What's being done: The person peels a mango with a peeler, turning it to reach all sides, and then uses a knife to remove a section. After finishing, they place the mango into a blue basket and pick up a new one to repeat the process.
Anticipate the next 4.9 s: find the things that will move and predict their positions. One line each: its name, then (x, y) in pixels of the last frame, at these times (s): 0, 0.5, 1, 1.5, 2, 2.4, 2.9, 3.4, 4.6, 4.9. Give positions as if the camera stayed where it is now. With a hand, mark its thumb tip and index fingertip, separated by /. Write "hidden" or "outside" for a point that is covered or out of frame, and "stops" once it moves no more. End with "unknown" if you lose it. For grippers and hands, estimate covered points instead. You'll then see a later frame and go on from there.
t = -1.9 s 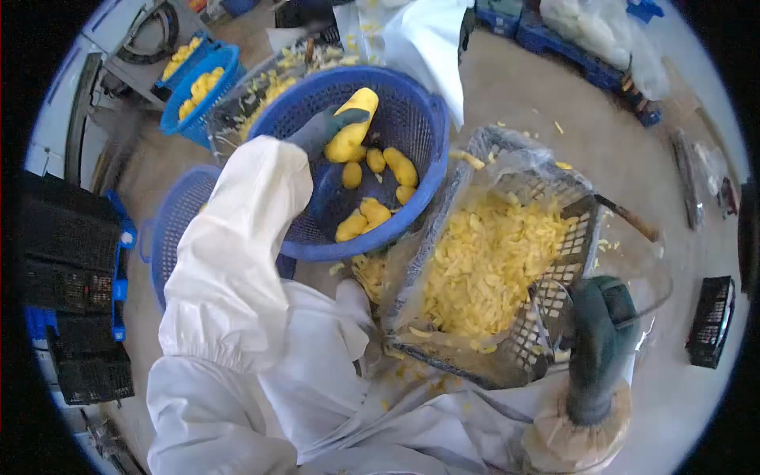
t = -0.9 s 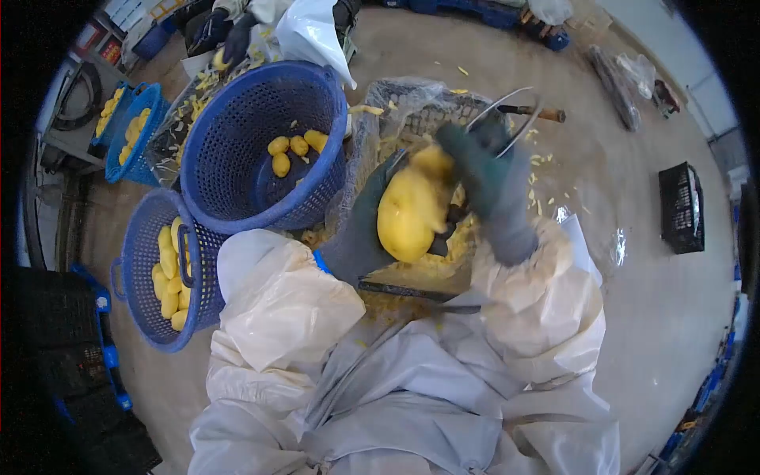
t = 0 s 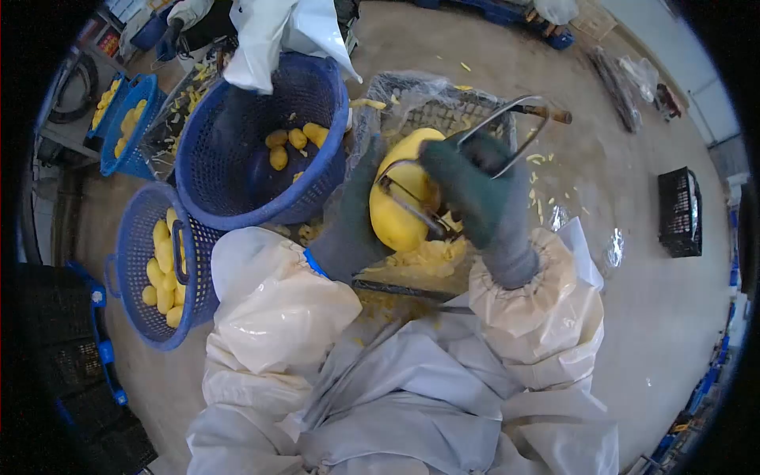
large yellow potato: (401, 190) (373, 163) (373, 169) (375, 173) (376, 168) (399, 190) (408, 195) (414, 198) (374, 170) (351, 159)
metal loop-handled peeler: (457, 164) (486, 140) (424, 169) (411, 169) (473, 151) (526, 128) (540, 122) (543, 129) (509, 137) (492, 141)
left hand: (382, 149)/(425, 150) (348, 137)/(392, 134) (344, 137)/(378, 128) (340, 137)/(377, 129) (347, 139)/(386, 132) (372, 144)/(424, 148) (378, 156)/(431, 159) (392, 163)/(431, 164) (353, 142)/(385, 141) (322, 139)/(359, 135)
right hand: (443, 141)/(447, 148) (470, 117)/(471, 132) (410, 137)/(419, 147) (398, 134)/(401, 144) (445, 135)/(446, 142) (498, 111)/(494, 115) (506, 104)/(505, 109) (515, 110)/(514, 113) (492, 118)/(491, 125) (475, 134)/(482, 128)

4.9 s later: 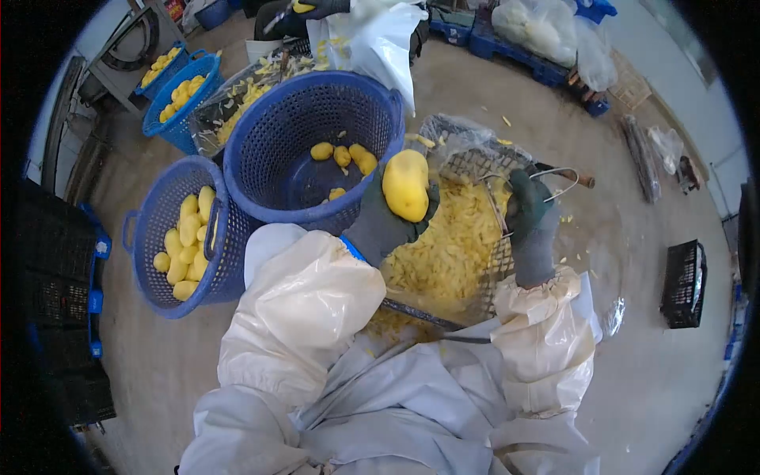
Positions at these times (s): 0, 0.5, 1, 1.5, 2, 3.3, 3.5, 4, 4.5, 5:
large yellow potato: (406, 185) (408, 188) (442, 232) (444, 232) (454, 235) (410, 164) (404, 156) (392, 149) (382, 155) (385, 158)
metal loop-handled peeler: (527, 194) (522, 194) (477, 215) (500, 213) (516, 203) (587, 155) (575, 165) (569, 152) (468, 262) (428, 270)
curved knife with wooden handle: (563, 173) (563, 173) (563, 173) (563, 173) (563, 173) (563, 173) (554, 167) (559, 142) (460, 204) (419, 222)
left hand: (385, 161)/(417, 166) (385, 160)/(408, 159) (437, 191)/(461, 198) (440, 196)/(458, 198) (447, 194)/(474, 210) (386, 133)/(417, 132) (376, 128)/(411, 128) (365, 119)/(398, 117) (356, 126)/(379, 122) (362, 123)/(385, 124)
right hand: (515, 185)/(521, 181) (511, 177)/(510, 181) (468, 196)/(468, 201) (487, 191)/(486, 195) (521, 180)/(516, 181) (576, 156)/(585, 148) (567, 171)/(577, 160) (566, 163)/(572, 157) (447, 247)/(458, 230) (427, 264)/(435, 238)

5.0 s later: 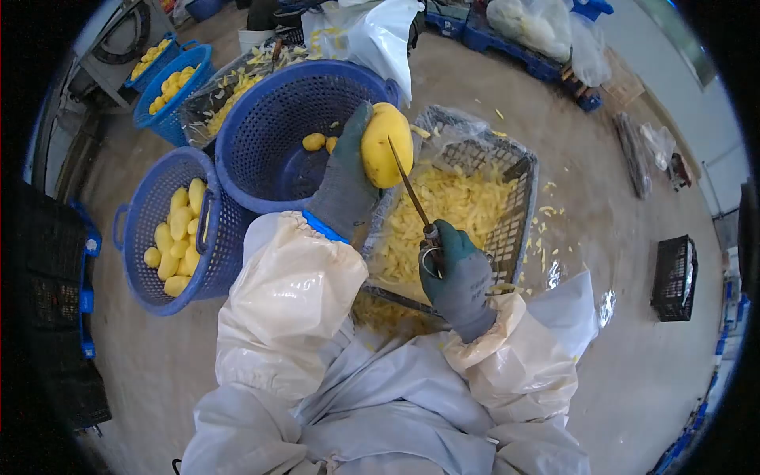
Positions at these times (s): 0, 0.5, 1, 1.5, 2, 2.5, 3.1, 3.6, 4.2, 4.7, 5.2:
large yellow potato: (387, 146) (417, 166) (427, 177) (427, 183) (425, 186) (410, 165) (372, 146) (370, 147) (390, 144) (441, 162) (478, 200)
metal loop-handled peeler: (430, 260) (436, 252) (441, 250) (449, 247) (472, 248) (468, 253) (445, 263) (452, 256) (469, 253) (498, 234) (544, 221)
curved knife with wooden handle: (420, 211) (434, 206) (437, 211) (438, 210) (453, 212) (452, 215) (430, 233) (440, 222) (455, 217) (476, 223) (531, 198)
left hand: (364, 111)/(387, 113) (400, 130)/(418, 132) (414, 145)/(430, 139) (413, 146)/(435, 144) (404, 147)/(427, 141) (381, 130)/(422, 137) (343, 132)/(374, 125) (345, 129)/(372, 124) (357, 116)/(398, 113) (433, 168)/(443, 147) (459, 185)/(481, 181)
right hand: (429, 254)/(436, 227) (431, 246)/(443, 233) (439, 242)/(447, 225) (441, 241)/(448, 226) (436, 254)/(443, 236) (438, 255)/(447, 239) (420, 263)/(430, 248) (427, 257)/(435, 244) (435, 249)/(440, 244) (471, 226)/(455, 221) (519, 204)/(513, 199)

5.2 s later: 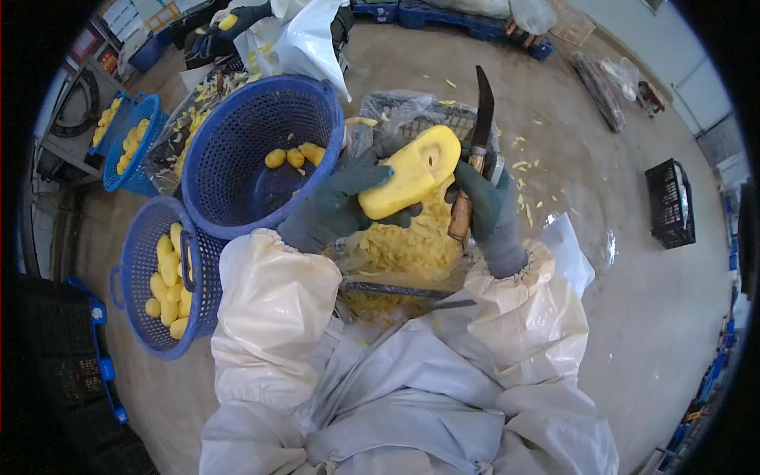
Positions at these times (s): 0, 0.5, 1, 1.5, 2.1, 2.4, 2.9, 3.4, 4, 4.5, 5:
large yellow potato: (411, 171) (385, 142) (355, 154) (313, 232) (335, 220) (340, 220) (357, 229) (355, 229) (347, 221) (340, 222) (334, 218)
metal loop-handled peeler: (495, 173) (486, 185) (477, 190) (404, 258) (385, 273) (384, 272) (383, 255) (377, 246) (384, 258) (380, 255) (371, 253)
curved knife with wooden handle: (476, 154) (461, 160) (448, 177) (383, 253) (367, 265) (367, 263) (370, 256) (367, 255) (370, 254) (367, 252) (360, 245)
left hand: (380, 161)/(414, 152) (386, 176)/(389, 129) (370, 170)/(359, 132) (342, 245)/(300, 216) (360, 235)/(324, 205) (358, 234)/(327, 208) (358, 240)/(333, 211) (356, 244)/(333, 210) (343, 236)/(328, 207) (331, 245)/(318, 210) (330, 239)/(312, 210)
right hand: (462, 164)/(458, 160) (447, 177)/(441, 171) (437, 186)/(432, 188) (374, 260)/(378, 267) (362, 279)/(368, 276) (362, 279)/(373, 278) (363, 266)/(374, 271) (356, 262)/(369, 270) (364, 269)/(375, 268) (360, 266)/(372, 261) (354, 260)/(365, 256)

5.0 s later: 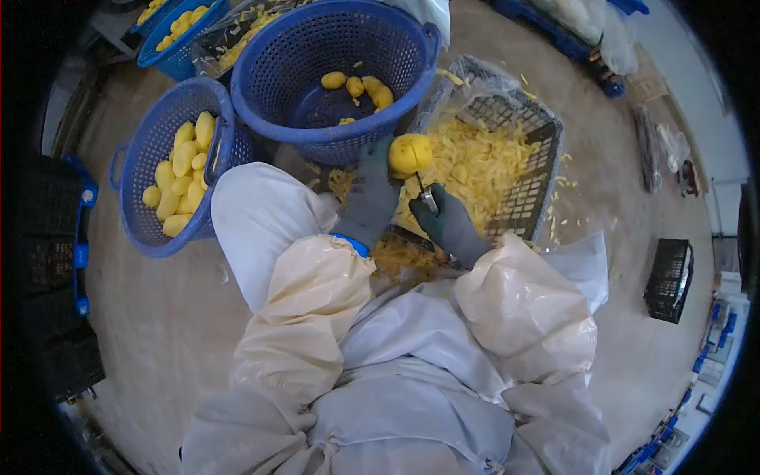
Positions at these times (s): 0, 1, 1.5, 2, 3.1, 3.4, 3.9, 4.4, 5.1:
large yellow potato: (411, 154) (402, 152) (397, 148) (407, 153) (427, 148) (429, 149) (437, 149) (427, 147) (402, 145)
metal loop-handled peeler: (431, 203) (420, 199) (423, 190) (414, 200) (428, 195) (433, 195) (434, 193) (425, 183) (493, 171)
curved knife with wooden handle: (423, 191) (412, 194) (413, 186) (408, 191) (421, 185) (425, 188) (429, 185) (421, 175) (480, 181)
left hand: (397, 174)/(392, 137) (411, 173)/(402, 125) (404, 168)/(396, 118) (408, 171)/(407, 129) (424, 165)/(428, 124) (427, 167)/(430, 125) (428, 168)/(430, 124) (425, 160)/(424, 119) (395, 141)/(380, 108)
right hand: (414, 204)/(422, 204) (405, 204)/(414, 200) (401, 200)/(406, 200) (401, 206)/(409, 200) (417, 201)/(425, 199) (419, 204)/(423, 197) (414, 196)/(419, 194) (413, 192)/(419, 185) (472, 172)/(475, 175)

